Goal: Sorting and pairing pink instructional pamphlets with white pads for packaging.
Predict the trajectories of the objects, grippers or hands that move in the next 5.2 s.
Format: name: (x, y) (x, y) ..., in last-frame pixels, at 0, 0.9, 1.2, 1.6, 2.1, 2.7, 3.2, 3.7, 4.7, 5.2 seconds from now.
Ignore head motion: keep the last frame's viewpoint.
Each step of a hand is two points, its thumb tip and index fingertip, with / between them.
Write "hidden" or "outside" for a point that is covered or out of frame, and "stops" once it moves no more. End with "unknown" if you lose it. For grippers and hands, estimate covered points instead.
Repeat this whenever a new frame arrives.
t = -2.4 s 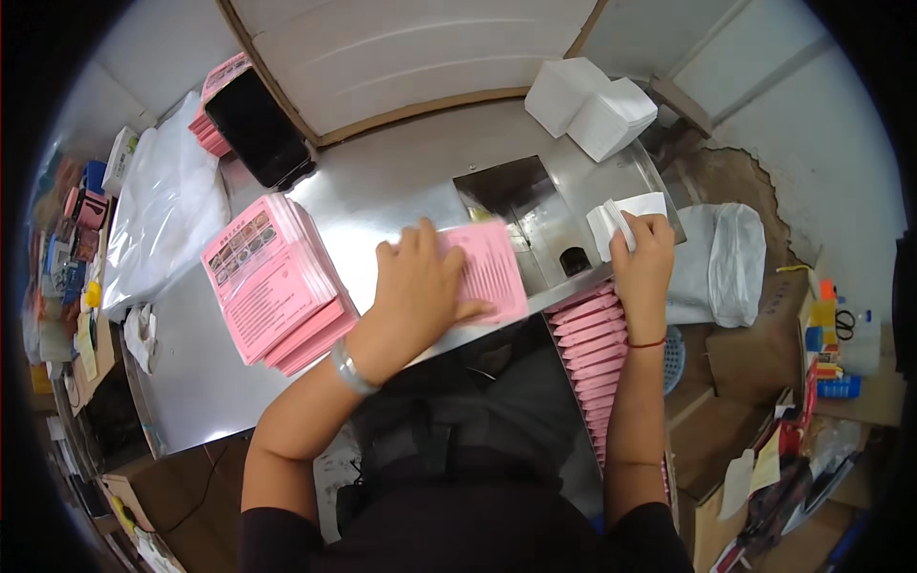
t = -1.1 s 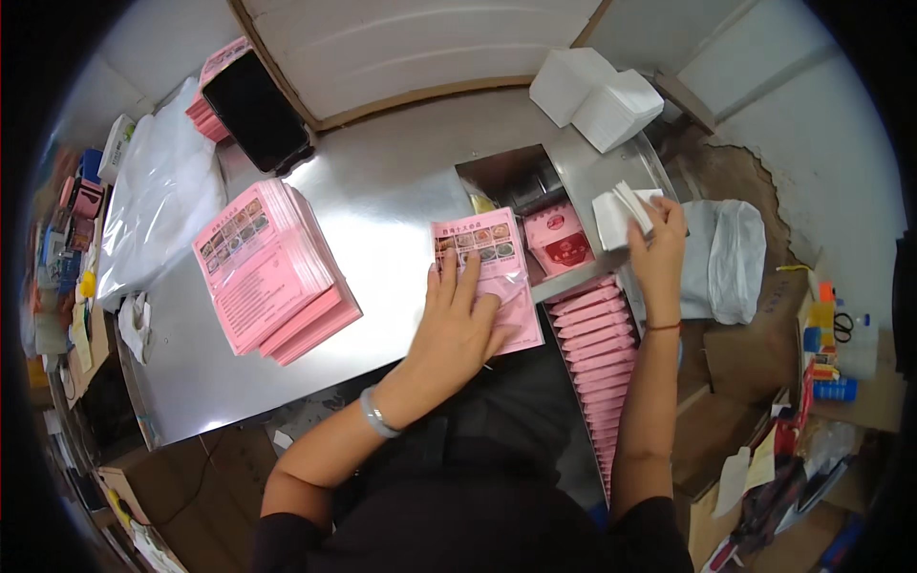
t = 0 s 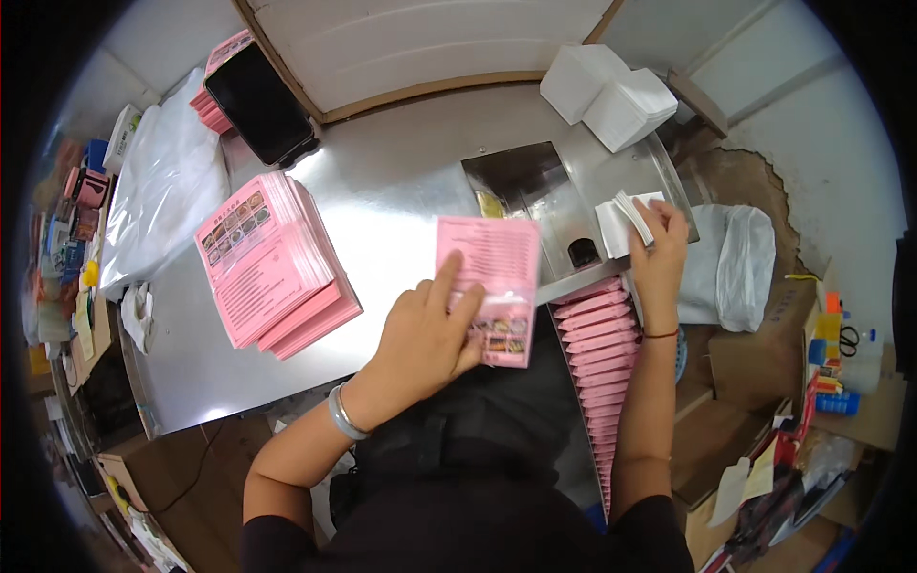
pink printed pamphlet sleeve: (486, 289) (553, 219) (553, 219) (553, 219) hidden hidden hidden hidden hidden hidden
pink printed pamphlet sleeve: (256, 258) (246, 249) (467, 272) (473, 279) (453, 259) (467, 260) (479, 260) (558, 221) hidden hidden
thin bunch of white pads: (625, 226) (625, 226) (625, 226) (625, 226) (625, 226) (625, 226) (625, 226) (637, 220) (616, 266) (650, 90)
white folded pad: hidden hidden (615, 231) (623, 214) (473, 270) hidden hidden hidden hidden hidden
white folded pad: hidden hidden hidden hidden hidden (620, 229) (496, 255) hidden hidden hidden
left hand: (469, 331)/(462, 281) (268, 261)/(251, 259) (492, 309)/(477, 284) (462, 304)/(459, 283) (433, 301)/(429, 270) (483, 294)/(470, 242) (475, 318)/(511, 267) (371, 314)/(331, 229) (426, 291)/(387, 234) (303, 335)/(258, 256)
right hand: (628, 236)/(632, 207) (606, 237)/(616, 221) (613, 241)/(622, 217) (607, 231)/(614, 208) (474, 288)/(453, 267) (621, 235)/(627, 217) (489, 279)/(484, 264) (643, 208)/(652, 201) (463, 298)/(488, 261) (657, 67)/(650, 69)

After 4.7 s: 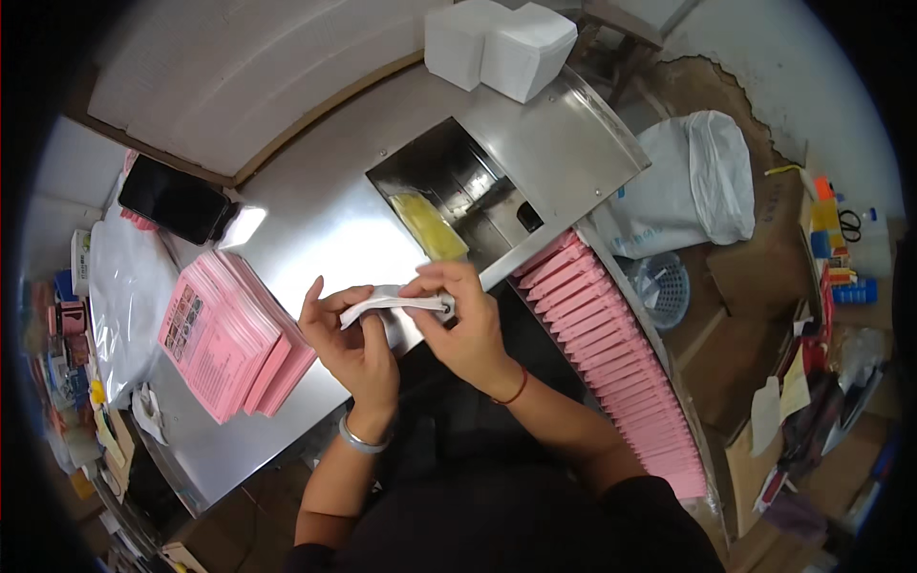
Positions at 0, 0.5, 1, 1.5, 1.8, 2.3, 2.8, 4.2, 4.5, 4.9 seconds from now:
pink printed pamphlet sleeve: (212, 338) (212, 338) (212, 338) (212, 338) (212, 338) (212, 338) (212, 338) (215, 323) (242, 310) (396, 262)
stack of white pads: (527, 52) (527, 52) (530, 102) (561, 137) (573, 135) (562, 143) hidden (540, 141) (486, 163) (486, 163)
thin bunch of white pads: (393, 304) (544, 23) hidden hidden hidden hidden hidden hidden hidden hidden
white folded pad: hidden hidden hidden (563, 119) (571, 116) (555, 126) (574, 176) (576, 123) (565, 133) (419, 343)
left hand: (371, 312)/(313, 273) (279, 387)/(215, 332) (267, 359)/(233, 323) (520, 158)/(527, 121) (525, 141)/(533, 114) (539, 129)/(543, 105) (536, 105)/(541, 140) (272, 322)/(246, 290) (278, 318)/(263, 320) (397, 321)/(382, 285)
right hand: (406, 310)/(415, 266) outside/(539, 1) (522, 115)/(538, 79) (550, 154)/(559, 129) (551, 153)/(561, 129) (569, 136)/(569, 123) (603, 103)/(578, 123) (551, 151)/(556, 123) (562, 150)/(561, 126) (451, 324)/(421, 305)

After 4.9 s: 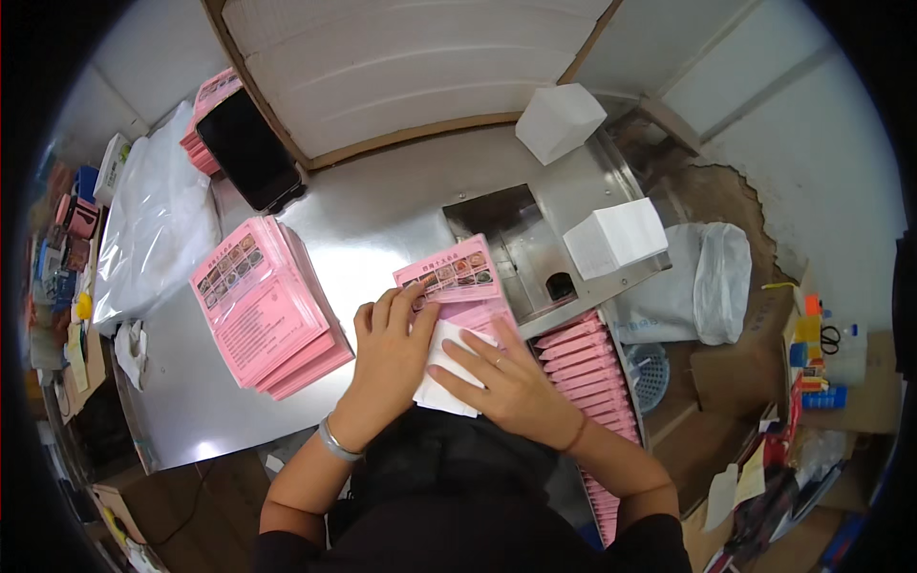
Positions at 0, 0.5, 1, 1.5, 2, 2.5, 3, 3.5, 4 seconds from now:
pink printed pamphlet sleeve: (458, 294) (451, 301) (472, 319) (480, 252) (536, 256) hidden hidden hidden hidden
pink printed pamphlet sleeve: (254, 301) (254, 301) (254, 301) (254, 301) (415, 294) (448, 292) (456, 282) (470, 320) (471, 316)
white folded pad: hidden hidden hidden hidden (611, 240) (450, 297) hidden hidden hidden
white folded pad: hidden hidden hidden hidden hidden hidden (610, 241) (587, 264) (630, 238)
left hand: (429, 345)/(427, 309) (445, 342)/(446, 302) (462, 361)/(456, 321) (482, 383)/(492, 331) (430, 341)/(402, 317) (425, 351)/(423, 323) (464, 340)/(436, 297) (452, 356)/(444, 313) (454, 351)/(437, 312)
right hand: (486, 360)/(467, 337) (602, 246)/(610, 223) (623, 248)/(624, 218) (486, 282)/(493, 276) (602, 251)/(604, 228) (457, 319)/(441, 291) (610, 252)/(611, 229) (610, 294)/(613, 252) (610, 253)/(619, 237)

